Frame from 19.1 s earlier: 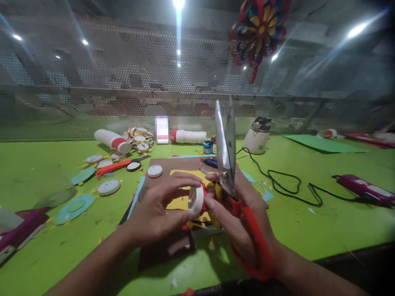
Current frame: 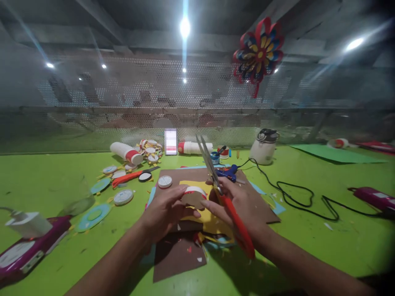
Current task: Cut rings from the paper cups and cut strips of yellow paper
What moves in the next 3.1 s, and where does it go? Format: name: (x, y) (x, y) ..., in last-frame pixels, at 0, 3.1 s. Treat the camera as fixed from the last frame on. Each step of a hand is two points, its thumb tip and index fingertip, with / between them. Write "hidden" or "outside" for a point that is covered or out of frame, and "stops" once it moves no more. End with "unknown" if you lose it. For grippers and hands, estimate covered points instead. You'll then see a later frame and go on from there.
large scissors with red and yellow handles: (220, 189) (215, 209)
red and white paper cup bottom: (194, 197) (177, 183)
left hand: (189, 189)/(201, 193) (170, 177)/(179, 170)
right hand: (205, 201)/(207, 188) (215, 202)/(208, 221)

